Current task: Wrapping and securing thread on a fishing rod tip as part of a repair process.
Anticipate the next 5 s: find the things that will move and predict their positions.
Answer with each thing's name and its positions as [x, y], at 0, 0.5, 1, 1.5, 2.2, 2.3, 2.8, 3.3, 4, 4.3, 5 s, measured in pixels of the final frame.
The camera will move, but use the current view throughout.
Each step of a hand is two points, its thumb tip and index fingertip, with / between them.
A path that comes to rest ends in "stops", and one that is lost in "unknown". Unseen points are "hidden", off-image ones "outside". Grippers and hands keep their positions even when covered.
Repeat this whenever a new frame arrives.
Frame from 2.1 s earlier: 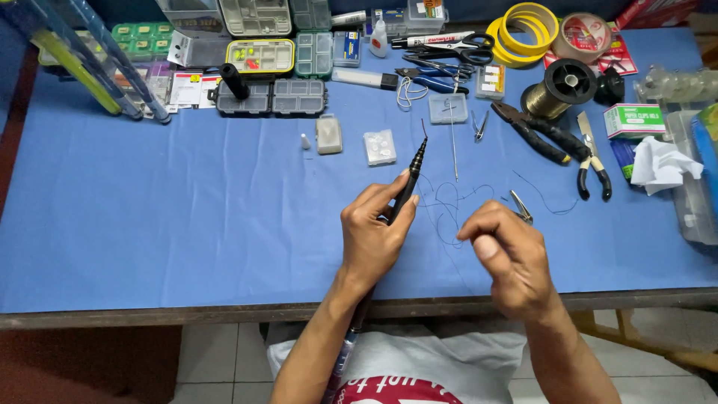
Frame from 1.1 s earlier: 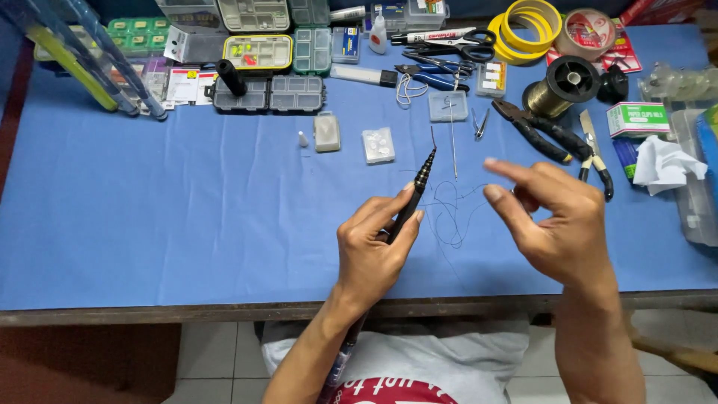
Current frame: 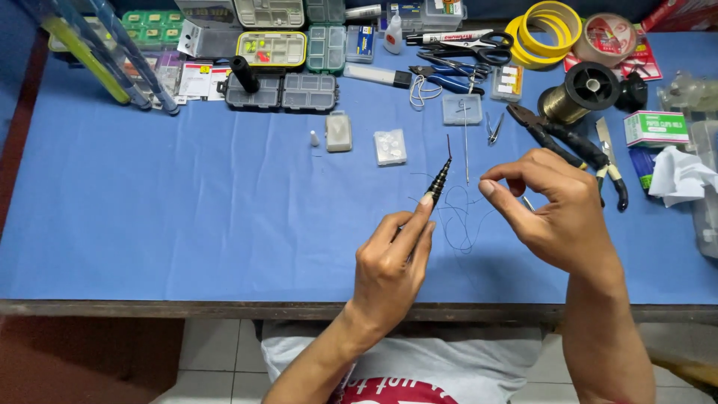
black telescopic fishing rod: [393, 258] [413, 262] [411, 261] [411, 260] [416, 261] [418, 264] [425, 263] [425, 262] [431, 268] [424, 265] [400, 253]
thin fishing line: [460, 193] [460, 188] [454, 220] [453, 220] [451, 193] [450, 193] [454, 193] [458, 191] [522, 144] hidden hidden
left hand: [428, 223]/[427, 197] [440, 228]/[443, 201] [464, 249]/[441, 203] [441, 231]/[439, 202] [445, 230]/[450, 205] [447, 230]/[453, 205] [456, 234]/[465, 209] [455, 233]/[462, 209] [459, 236]/[466, 210] [453, 232]/[461, 209] [425, 223]/[426, 195]
right hand: [483, 181]/[486, 182] [461, 189]/[459, 188] [460, 226]/[455, 233] [460, 230]/[453, 230] [454, 191]/[463, 188] [452, 192]/[461, 189] [458, 188]/[461, 189] [463, 189]/[460, 178] [595, 23]/[601, 20] unknown

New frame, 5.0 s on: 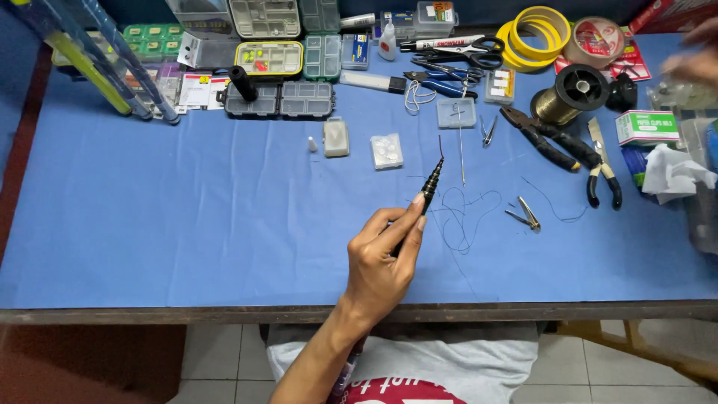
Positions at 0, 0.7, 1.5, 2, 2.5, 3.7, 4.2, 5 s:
left hand: [419, 222]/[419, 195] [417, 214]/[417, 189] [416, 216]/[420, 192] [412, 220]/[414, 196] [404, 215]/[411, 199] [418, 222]/[430, 229] [420, 228]/[419, 225] [418, 226]/[422, 222]
right hand: [661, 66]/[677, 30] [470, 211]/[455, 202] [449, 207]/[440, 208] [453, 212]/[445, 215] [454, 216]/[446, 217] [453, 217]/[444, 218] [457, 219]/[448, 221] [458, 220]/[449, 222]

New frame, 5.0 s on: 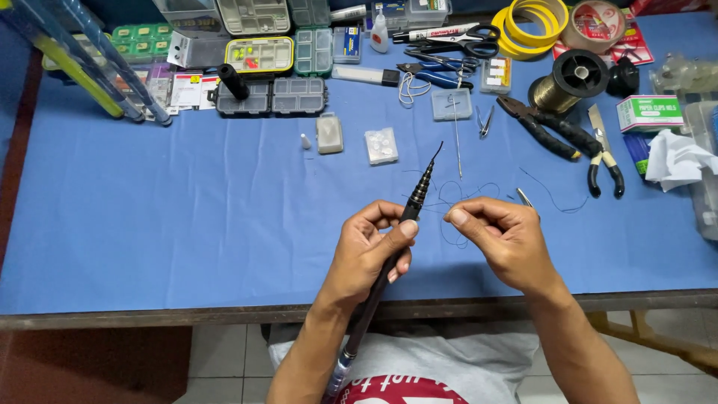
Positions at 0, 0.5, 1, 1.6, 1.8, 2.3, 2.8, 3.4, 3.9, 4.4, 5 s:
black telescopic fishing rod: [392, 258] [393, 261] [393, 263] [387, 266] [387, 266] [393, 266] [396, 270] [366, 256] [382, 240] [399, 229] [389, 241]
thin fishing line: [435, 210] [435, 214] [434, 219] [430, 221] [438, 208] [451, 159] [455, 166] [454, 200] [454, 201] [448, 196] [435, 200]
left hand: [412, 223]/[417, 219] [409, 221]/[427, 224] [405, 218]/[426, 229] [406, 213]/[424, 233] [407, 211]/[424, 231] [418, 213]/[430, 238] [421, 215]/[434, 237] [385, 198]/[400, 219] [402, 187]/[418, 213] [421, 177]/[438, 200] [408, 192]/[424, 211]
right hand: [453, 215]/[444, 218] [455, 218]/[446, 221] [454, 222]/[443, 222] [448, 225]/[437, 229] [455, 203]/[455, 189] [466, 159]/[472, 170] [468, 155]/[472, 165] [510, 190]/[511, 199] [497, 191]/[486, 168] [494, 195]/[436, 172] [457, 204]/[443, 193]

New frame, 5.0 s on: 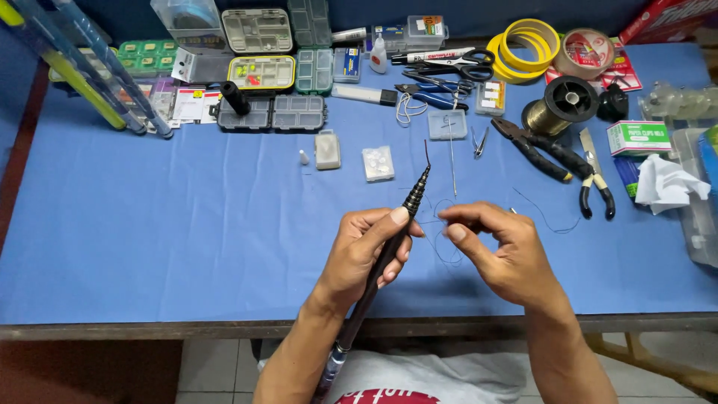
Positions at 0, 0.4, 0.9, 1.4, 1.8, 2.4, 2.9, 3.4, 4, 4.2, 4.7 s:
black telescopic fishing rod: [384, 260] [384, 265] [375, 264] [369, 264] [366, 264] [360, 258] [363, 260] [369, 272] [370, 270] [372, 273] [375, 275]
thin fishing line: [430, 221] [429, 224] [439, 230] [451, 235] [455, 233] [453, 236] [450, 228] [451, 235] stops
left hand: [403, 212]/[419, 232] [404, 216]/[418, 237] [391, 217]/[409, 235] [385, 215]/[405, 241] [381, 215]/[402, 240] [374, 211]/[394, 234] [373, 209]/[399, 240] [391, 238]/[381, 253] [393, 232]/[410, 237] [402, 241]/[398, 242] [410, 248]/[395, 238]
right hand: [451, 226]/[438, 214] [447, 239]/[402, 212] [476, 239]/[468, 250] [510, 254]/[505, 267] [513, 250]/[507, 258] [517, 260]/[512, 262] [508, 247]/[507, 242] [498, 252]/[496, 243] [491, 247]/[490, 239] [490, 249]/[489, 240] [483, 249]/[483, 242]

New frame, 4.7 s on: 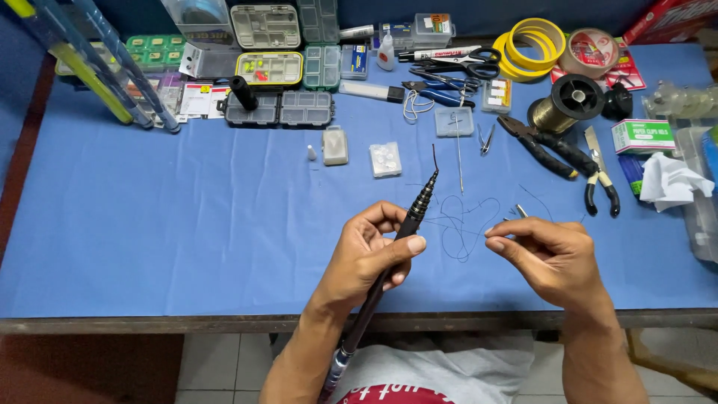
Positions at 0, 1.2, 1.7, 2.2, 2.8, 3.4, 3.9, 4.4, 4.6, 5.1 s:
black telescopic fishing rod: [387, 267] [393, 266] [399, 269] [401, 270] [404, 272] [393, 269] stops
left hand: [422, 240]/[407, 230] [429, 243]/[411, 226] [422, 234]/[436, 234] [429, 241]/[424, 241] [433, 245]/[434, 242] [420, 235]/[419, 239] [413, 232]/[437, 238] [420, 237]/[425, 242] [417, 234]/[433, 238] [415, 233]/[433, 238]
right hand: [493, 243]/[492, 236] [483, 249]/[483, 242] [479, 244]/[479, 237] [476, 245]/[476, 235] [466, 238]/[464, 236] [496, 246]/[494, 244] [489, 243]/[490, 237] stops

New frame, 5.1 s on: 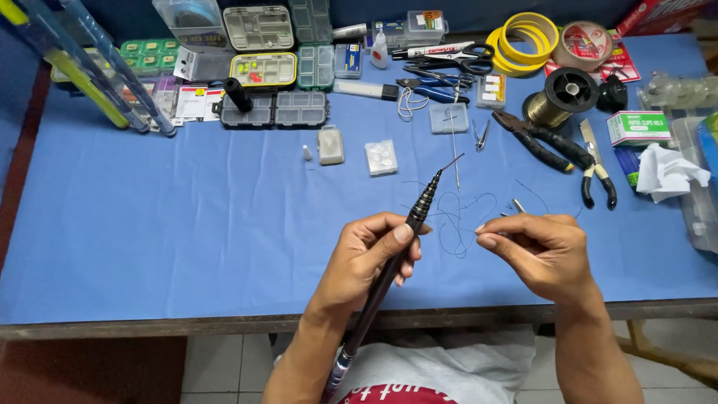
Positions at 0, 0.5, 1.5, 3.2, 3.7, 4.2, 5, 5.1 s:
black telescopic fishing rod: [392, 267] [393, 267] [400, 271] [392, 268] [394, 268] [389, 272] [377, 270] [377, 269]
thin fishing line: [452, 227] [451, 227] [452, 229] [453, 227] [451, 227] [446, 230] [432, 218] [432, 219]
left hand: [409, 229]/[427, 234] [419, 233]/[418, 235] [432, 244]/[432, 233] [410, 216]/[430, 229] [407, 212]/[432, 236] [409, 216]/[427, 241] [392, 213]/[410, 238] [393, 213]/[411, 239]
right hand: [482, 239]/[484, 234] [478, 238]/[479, 233] [467, 233]/[465, 233] [478, 236]/[475, 236] [473, 234]/[471, 236] [468, 238]/[464, 240] [461, 222]/[457, 186] [453, 225]/[446, 188]

